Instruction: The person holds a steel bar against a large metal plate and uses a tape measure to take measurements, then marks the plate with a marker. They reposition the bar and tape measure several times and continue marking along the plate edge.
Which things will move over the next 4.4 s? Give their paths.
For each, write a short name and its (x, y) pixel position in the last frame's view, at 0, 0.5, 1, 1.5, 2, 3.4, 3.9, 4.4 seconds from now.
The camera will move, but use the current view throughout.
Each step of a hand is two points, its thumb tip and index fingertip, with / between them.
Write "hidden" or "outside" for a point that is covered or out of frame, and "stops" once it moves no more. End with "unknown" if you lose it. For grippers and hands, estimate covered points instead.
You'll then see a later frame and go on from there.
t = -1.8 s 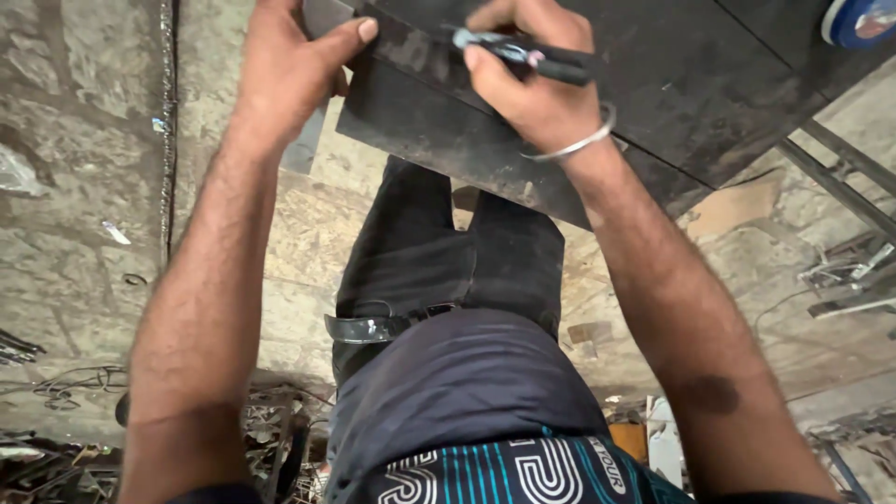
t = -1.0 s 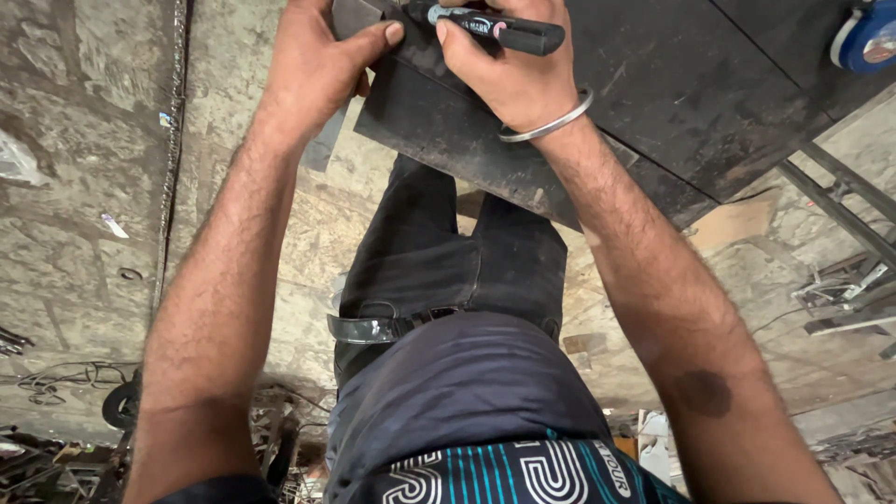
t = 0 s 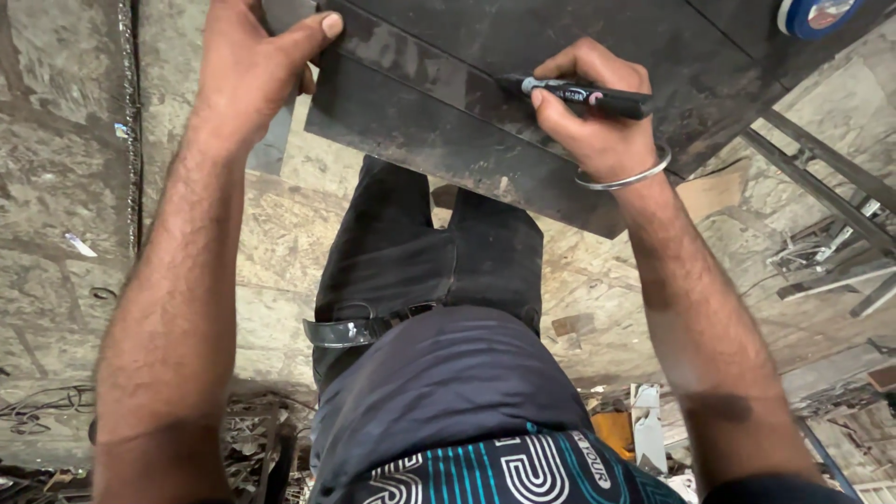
steel try square: (385, 50) (385, 50) (378, 49) (366, 45) (382, 54) (517, 109) hidden hidden
black marker pen: (577, 94) (570, 94) (479, 49) (424, 15) (554, 88) (800, 336) (817, 246) outside
left hand: (331, 20)/(320, 15) (330, 20)/(319, 14) (332, 19)/(319, 17) (333, 20)/(322, 21) (330, 21)/(318, 14) outside unknown
right hand: (538, 93)/(548, 76) (527, 92)/(537, 76) (442, 56)/(448, 34) (395, 28)/(402, 8) (521, 94)/(528, 80) (711, 282)/(789, 267) (759, 228)/(824, 200) outside

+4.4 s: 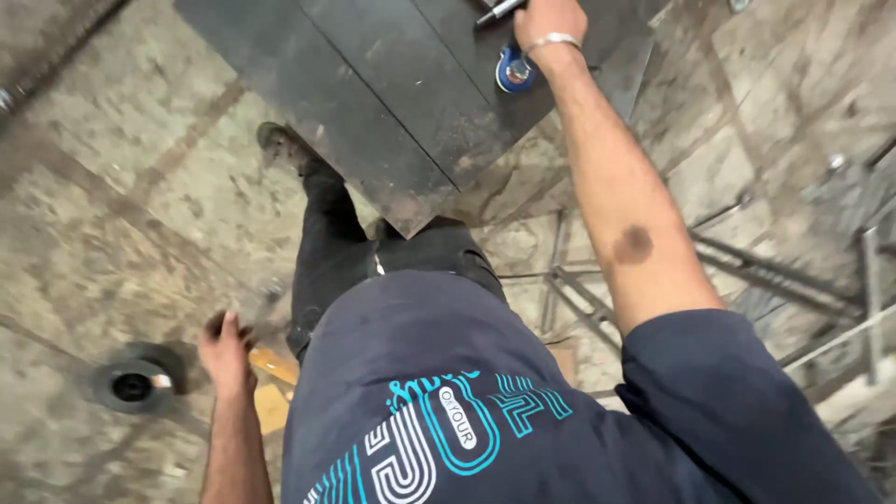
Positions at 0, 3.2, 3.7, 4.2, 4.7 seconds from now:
blue tape measure: (515, 70) (295, 70) (468, 110) (485, 119) (485, 119)
left hand: (231, 310)/(228, 306) (224, 65)/(234, 76) (248, 21)/(247, 12) (290, 103)/(291, 97) outside
right hand: (524, 9)/(537, 1) (265, 43)/(288, 14) (445, 101)/(465, 76) unknown

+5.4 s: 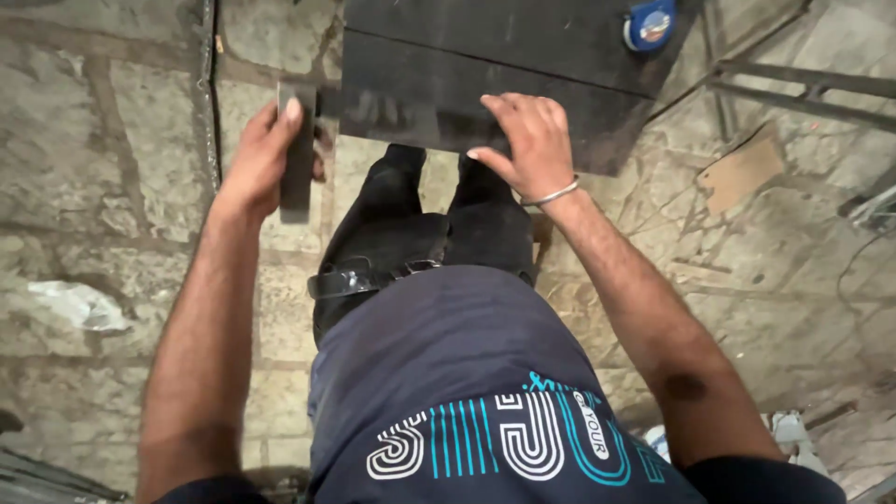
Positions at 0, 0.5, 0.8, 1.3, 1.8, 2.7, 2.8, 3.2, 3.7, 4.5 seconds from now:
steel try square: (367, 108) (376, 47) (380, 43) (385, 40) (385, 40) (389, 39) (388, 39) (389, 40) (383, 39) (387, 52)
left hand: (296, 105)/(312, 113) (317, 42)/(332, 57) (332, 46)/(335, 52) stops
right hand: (474, 155)/(488, 99) (479, 103)/(486, 57) (480, 100)/(489, 56) (476, 93)/(499, 54) (478, 94)/(498, 54) (481, 92)/(499, 53) (480, 93)/(500, 52) (480, 93)/(499, 52) (480, 94)/(500, 58) (496, 71)/(527, 26)

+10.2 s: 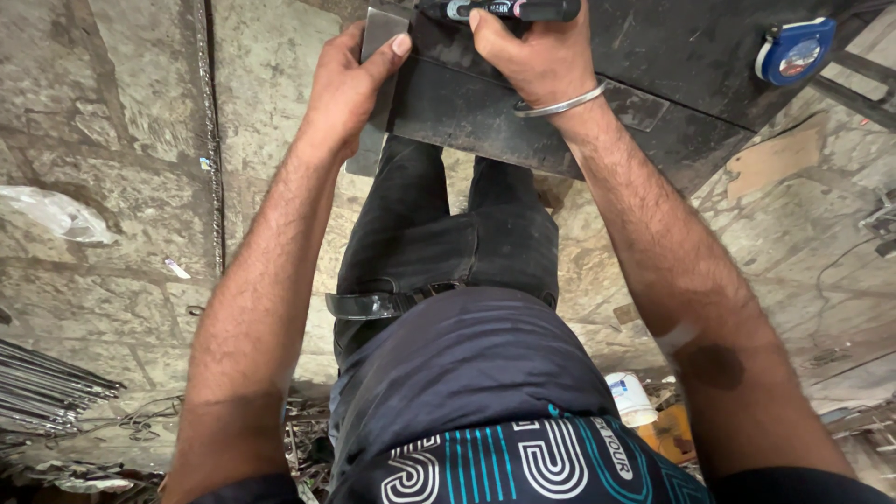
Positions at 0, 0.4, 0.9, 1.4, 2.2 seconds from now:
right hand: (479, 20)/(497, 26) (477, 19)/(493, 25) (474, 16)/(491, 20) (480, 22)/(495, 17) (564, 7)/(570, 25)

